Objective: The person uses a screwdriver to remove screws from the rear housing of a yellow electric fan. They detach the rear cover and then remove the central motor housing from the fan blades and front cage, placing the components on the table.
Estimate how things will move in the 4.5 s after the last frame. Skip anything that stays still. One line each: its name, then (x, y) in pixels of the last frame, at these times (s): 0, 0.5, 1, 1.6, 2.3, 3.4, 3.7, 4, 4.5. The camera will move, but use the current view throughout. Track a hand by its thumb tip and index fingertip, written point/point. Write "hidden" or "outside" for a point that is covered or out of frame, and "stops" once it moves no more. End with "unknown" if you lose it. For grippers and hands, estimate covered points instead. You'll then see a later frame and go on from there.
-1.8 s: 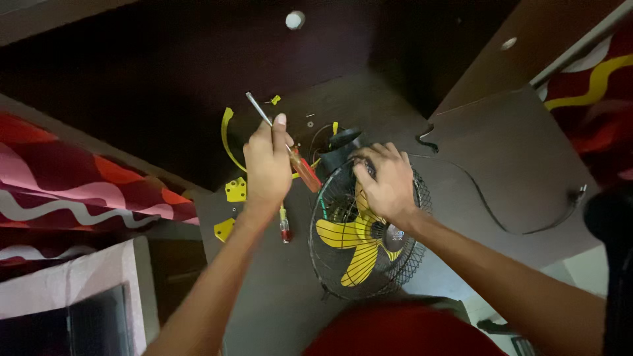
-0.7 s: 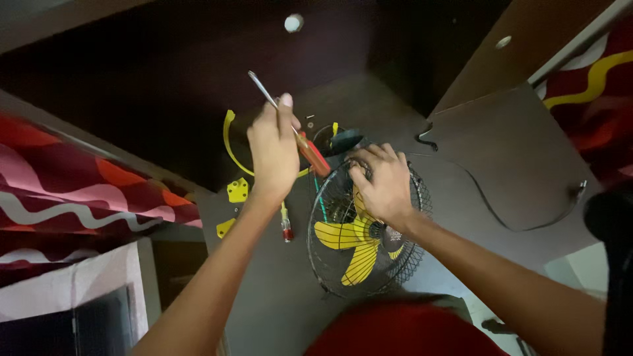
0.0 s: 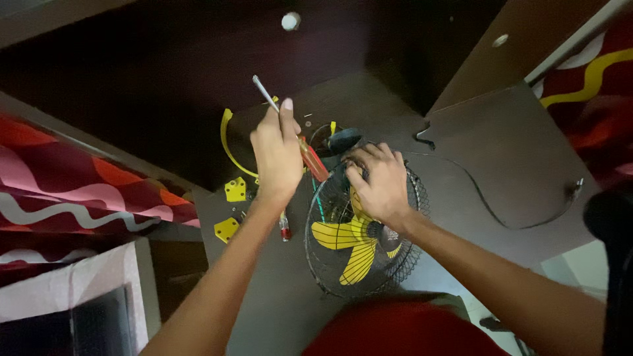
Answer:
large red-handled screwdriver: (299, 140) (296, 141) (288, 120) (299, 133) (294, 141) (286, 137) (292, 146) (283, 173) (293, 224)
left hand: (286, 99)/(295, 124) (286, 102)/(292, 130) (271, 81)/(283, 111) (290, 95)/(296, 124) (281, 102)/(290, 129) (270, 101)/(282, 127) (280, 109)/(290, 134) (276, 131)/(282, 160) (330, 198)/(292, 223)
right hand: (350, 171)/(350, 161) (351, 170)/(349, 162) (350, 170)/(348, 161) (350, 170)/(347, 161) (351, 170)/(347, 160) (351, 171)/(349, 162) (349, 173)/(347, 161) (346, 169)/(346, 158) (408, 181)/(438, 168)

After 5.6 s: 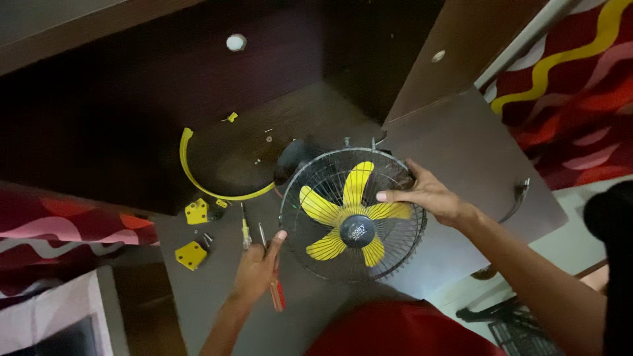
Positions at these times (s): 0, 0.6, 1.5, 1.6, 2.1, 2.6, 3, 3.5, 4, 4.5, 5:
large red-handled screwdriver: (272, 270) (271, 194) (338, 127) (341, 136) (343, 138) (344, 125) (352, 129) (354, 150) (355, 154) (360, 139) (354, 129)
yellow-bladed fan with black wire cage: (353, 216) (367, 213) (373, 212) (372, 213) (370, 212) stops
left hand: (282, 236)/(274, 267) (269, 164)/(271, 193) (343, 119)/(338, 129) (347, 126)/(343, 137) (346, 123)/(343, 131) (347, 119)/(346, 124) (355, 123)/(358, 118) (359, 140)/(358, 146) (360, 144)/(359, 151) (361, 137)/(360, 133) (354, 130)/(355, 123)
right hand: (382, 197)/(396, 166) (380, 209)/(392, 150) (383, 207)/(384, 162) (380, 208)/(383, 167) (380, 206)/(390, 157) (378, 209)/(385, 159) (380, 208)/(381, 169) (379, 208)/(380, 166) (377, 207)/(379, 167) (377, 207)/(378, 162) (378, 207)/(381, 167)

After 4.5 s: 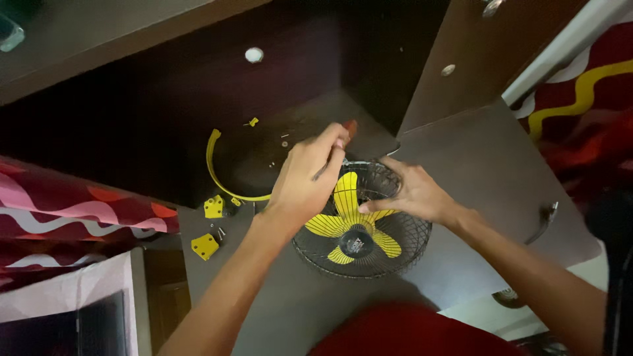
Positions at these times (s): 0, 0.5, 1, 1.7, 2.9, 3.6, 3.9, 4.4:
large red-handled screwdriver: (339, 146) (332, 138) (328, 154) (326, 153) (322, 151) (324, 164) (321, 163) (302, 126)
left hand: (339, 145)/(341, 141) (330, 138)/(334, 131) (328, 151)/(329, 153) (329, 141)/(331, 144) (316, 147)/(323, 144) (321, 156)/(328, 153) (318, 156)/(325, 154) (311, 119)/(311, 117)
right hand: (364, 214)/(374, 169) (366, 214)/(378, 175) (366, 213)/(376, 175) (366, 212)/(378, 167) (368, 213)/(379, 169) (366, 213)/(377, 171) (365, 213)/(376, 173) (367, 211)/(387, 162)

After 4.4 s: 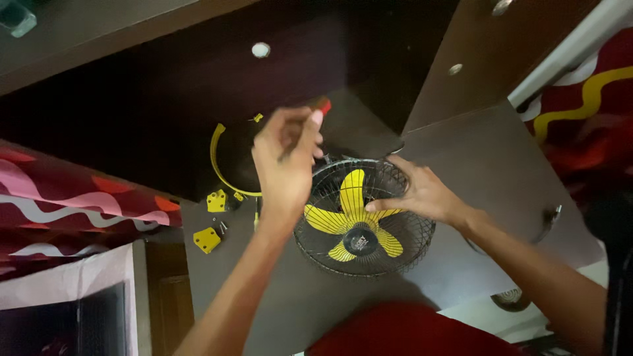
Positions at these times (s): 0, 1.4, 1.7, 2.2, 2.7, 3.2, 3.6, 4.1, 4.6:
large red-handled screwdriver: (308, 124) (334, 113) (332, 104) (330, 106) (333, 98) (335, 117) (326, 111) (324, 101) (329, 115)
left hand: (317, 117)/(317, 115) (344, 94)/(338, 112) (340, 85)/(336, 104) (337, 90)/(334, 108) (342, 84)/(339, 103) (347, 91)/(339, 106) (338, 92)/(332, 109) (334, 88)/(334, 108) (337, 97)/(333, 114)

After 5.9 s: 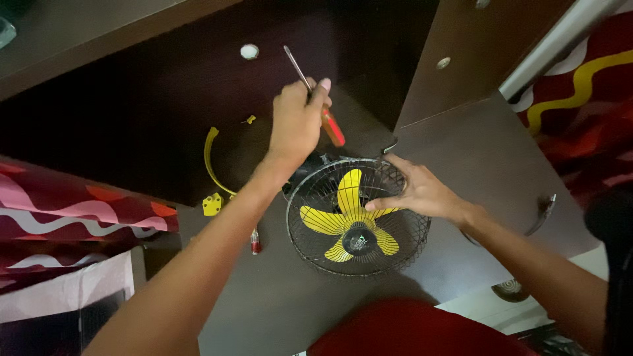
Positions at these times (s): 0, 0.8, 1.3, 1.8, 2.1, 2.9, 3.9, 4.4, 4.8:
large red-handled screwdriver: (318, 103) (318, 120) (322, 142) (327, 157) (327, 148) (346, 196) (322, 165) (315, 150) (317, 152)
left hand: (325, 82)/(325, 107) (319, 112)/(326, 118) (321, 141)/(324, 139) (331, 154)/(330, 155) (327, 145)/(330, 142) (348, 262)/(351, 200) (314, 175)/(317, 160) (306, 165)/(308, 158) (311, 163)/(313, 160)

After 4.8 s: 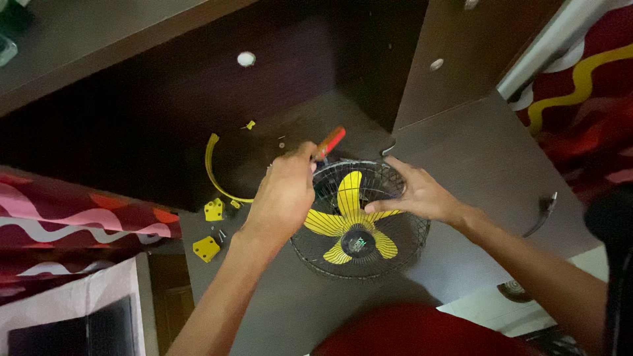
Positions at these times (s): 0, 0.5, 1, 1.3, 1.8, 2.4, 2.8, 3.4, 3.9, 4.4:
large red-handled screwdriver: (315, 156) (320, 161) (312, 155) (319, 170) (307, 166) (307, 156) (302, 152) (309, 150) (309, 162) (308, 163)
left hand: (310, 167)/(311, 164) (304, 178)/(316, 167) (306, 166)/(313, 157) (315, 183)/(320, 171) (302, 181)/(301, 159) (303, 153)/(305, 161) (298, 157)/(290, 157) (303, 159)/(298, 164) (304, 168)/(299, 170) (303, 166)/(298, 173)
right hand: (371, 214)/(379, 173) (368, 215)/(379, 165) (372, 216)/(384, 166) (369, 216)/(380, 162) (350, 220)/(360, 165) (353, 221)/(357, 168) (351, 222)/(363, 166) (352, 220)/(360, 163) (351, 221)/(365, 162) (354, 222)/(358, 174)

